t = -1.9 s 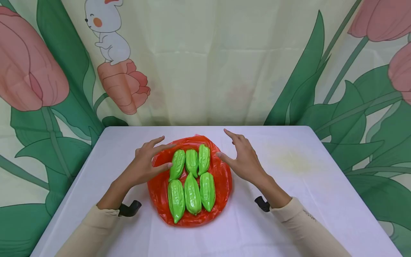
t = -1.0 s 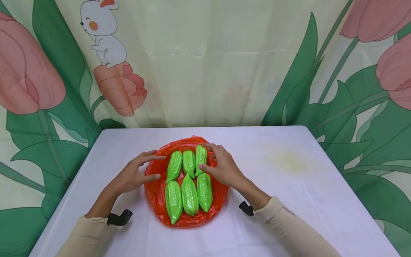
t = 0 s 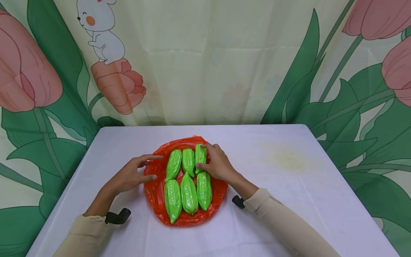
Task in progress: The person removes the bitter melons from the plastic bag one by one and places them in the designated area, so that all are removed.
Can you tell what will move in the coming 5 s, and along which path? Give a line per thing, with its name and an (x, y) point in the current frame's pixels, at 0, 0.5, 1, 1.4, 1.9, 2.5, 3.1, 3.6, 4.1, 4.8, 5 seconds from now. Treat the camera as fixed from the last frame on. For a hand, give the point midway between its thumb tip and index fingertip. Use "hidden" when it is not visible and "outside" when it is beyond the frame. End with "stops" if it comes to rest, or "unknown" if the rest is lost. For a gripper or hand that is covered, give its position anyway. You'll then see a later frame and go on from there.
green bitter melon: (200, 158) (200, 157) (201, 155) (203, 151) (209, 148) (223, 147) (229, 151) (230, 155) stops
right hand: (200, 156) (200, 156) (202, 153) (204, 151) (212, 147) (226, 146) (232, 151) (233, 154) (233, 154) (231, 147) (226, 146)

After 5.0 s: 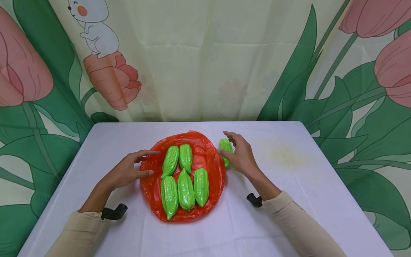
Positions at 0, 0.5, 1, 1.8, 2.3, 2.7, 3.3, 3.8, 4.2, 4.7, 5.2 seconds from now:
green bitter melon: (186, 157) (186, 157) (186, 157) (185, 157) (186, 157) (187, 154) (193, 149) (204, 144) (217, 140) (232, 140) (240, 144)
right hand: (223, 142) (206, 144) (194, 148) (185, 155) (186, 156) (187, 155) (194, 151) (206, 145) (219, 141) (235, 141) (243, 144)

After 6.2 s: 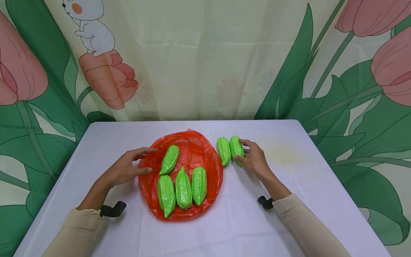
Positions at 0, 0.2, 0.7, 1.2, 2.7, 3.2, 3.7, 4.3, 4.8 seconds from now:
right hand: (240, 149) (240, 149) (243, 146) (231, 139) (181, 148) (172, 153) (169, 155) (171, 157) (171, 157)

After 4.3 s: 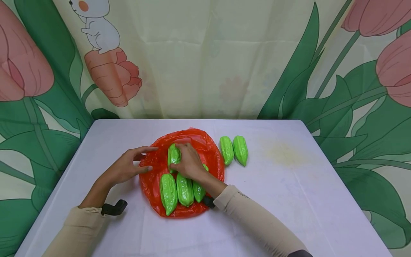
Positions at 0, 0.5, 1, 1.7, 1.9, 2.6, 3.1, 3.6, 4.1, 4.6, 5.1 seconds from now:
green bitter melon: (174, 157) (175, 157) (178, 152) (189, 146) (193, 144) (216, 140) (229, 138) (241, 137) (252, 139) (255, 145) (253, 148)
right hand: (173, 155) (174, 155) (178, 151) (190, 145) (195, 143) (218, 139) (233, 137) (246, 137) (257, 139) (259, 144) (258, 147)

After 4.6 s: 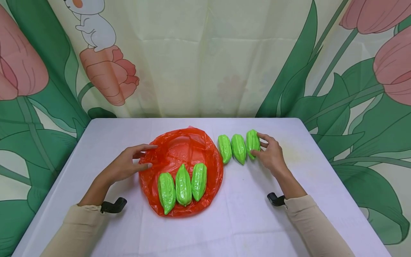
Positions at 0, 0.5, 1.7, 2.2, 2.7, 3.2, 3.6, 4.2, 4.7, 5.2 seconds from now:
right hand: (258, 143) (256, 145) (257, 142) (255, 141) (246, 146) (232, 154) (222, 162) (208, 173) (201, 178) (199, 178)

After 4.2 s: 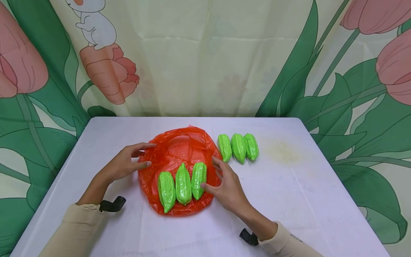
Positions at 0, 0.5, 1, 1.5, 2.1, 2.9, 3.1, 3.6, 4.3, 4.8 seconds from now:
green bitter melon: (199, 180) (199, 180) (198, 177) (199, 176) (203, 168) (216, 156) (222, 153) (233, 146) (248, 138) (257, 135)
right hand: (208, 172) (201, 177) (199, 177) (200, 175) (204, 168) (219, 156) (223, 153) (235, 146) (252, 137) (262, 135)

